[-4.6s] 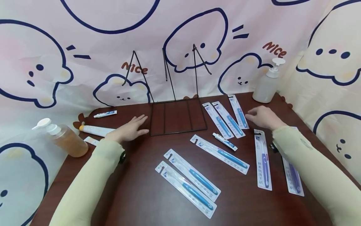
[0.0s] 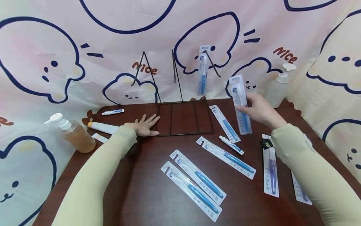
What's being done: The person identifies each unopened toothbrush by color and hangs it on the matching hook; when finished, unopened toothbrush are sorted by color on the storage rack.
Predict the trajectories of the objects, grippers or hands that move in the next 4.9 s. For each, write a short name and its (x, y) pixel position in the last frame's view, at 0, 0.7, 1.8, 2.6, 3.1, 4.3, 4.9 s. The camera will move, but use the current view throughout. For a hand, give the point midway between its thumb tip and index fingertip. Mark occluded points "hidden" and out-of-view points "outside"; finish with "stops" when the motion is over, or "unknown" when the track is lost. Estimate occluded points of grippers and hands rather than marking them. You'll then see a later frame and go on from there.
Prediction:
packaged blue toothbrush: (241, 105) (220, 97) (205, 75) stops
packaged blue toothbrush: (225, 124) (225, 124) (225, 124) (236, 118) (235, 97) (210, 80) (209, 79)
packaged purple toothbrush: (302, 144) (302, 144) (302, 144) (302, 144) (302, 144) (302, 144) (312, 152)
right hand: (233, 102) (213, 96) (209, 95) (231, 118) (227, 101) (204, 82) (242, 101)

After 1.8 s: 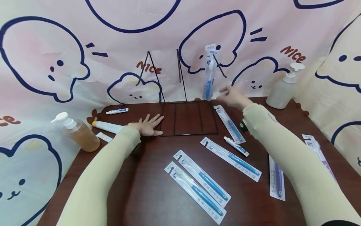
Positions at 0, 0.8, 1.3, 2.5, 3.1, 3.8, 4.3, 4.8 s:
packaged blue toothbrush: (229, 124) (242, 119) (242, 98) (216, 80) stops
packaged purple toothbrush: (320, 158) (320, 158) (320, 158) (320, 158) (324, 161) (327, 162) (329, 164) (294, 148)
right hand: (214, 95) (236, 119) (233, 102) (209, 81) (247, 102) (316, 148) (322, 159) unknown

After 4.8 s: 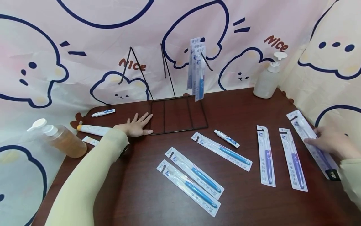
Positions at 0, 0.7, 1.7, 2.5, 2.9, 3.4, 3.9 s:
packaged purple toothbrush: (292, 143) (216, 117) (160, 88) (157, 71) (154, 67) stops
packaged purple toothbrush: (293, 159) (293, 159) (293, 159) (293, 159) (293, 159) (292, 160) (302, 160)

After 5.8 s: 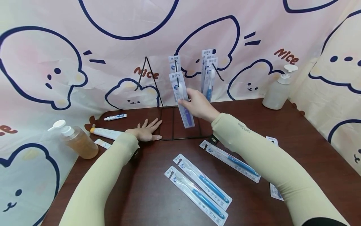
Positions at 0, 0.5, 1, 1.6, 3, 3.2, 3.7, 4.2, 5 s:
packaged purple toothbrush: (182, 100) (178, 85) stops
packaged purple toothbrush: (273, 143) (273, 143) (273, 143) (273, 143) (272, 135) (254, 134) (218, 129) (193, 116) (182, 103)
right hand: (175, 97) (173, 83) (177, 86) (256, 139) (266, 135) (249, 134) (212, 131) (187, 117) (176, 104)

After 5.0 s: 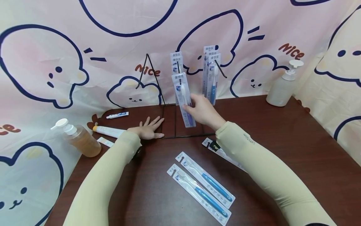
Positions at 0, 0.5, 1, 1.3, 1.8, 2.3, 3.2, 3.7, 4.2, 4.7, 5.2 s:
packaged purple toothbrush: (184, 100) (181, 91) stops
packaged blue toothbrush: (228, 158) (228, 158) (228, 158) (228, 158) (228, 158) (228, 158) (230, 161) (237, 169) (234, 150) (236, 108) (230, 103)
right hand: (178, 102) (175, 94) (175, 90) (175, 89) (188, 98) (213, 142) (227, 157) (229, 164) (229, 153) (226, 115) (221, 108)

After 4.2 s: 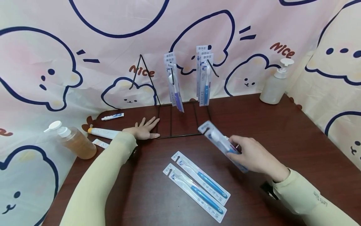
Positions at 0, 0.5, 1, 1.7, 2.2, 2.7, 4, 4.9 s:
packaged blue toothbrush: (223, 146) (223, 106) (219, 101) (212, 90) (209, 87) stops
packaged blue toothbrush: (201, 178) (201, 178) (201, 178) (201, 178) (201, 178) (201, 178) (201, 177) (205, 135)
right hand: (223, 151) (219, 114) (214, 107) (205, 94) (203, 90) (203, 93) (193, 170) (202, 140)

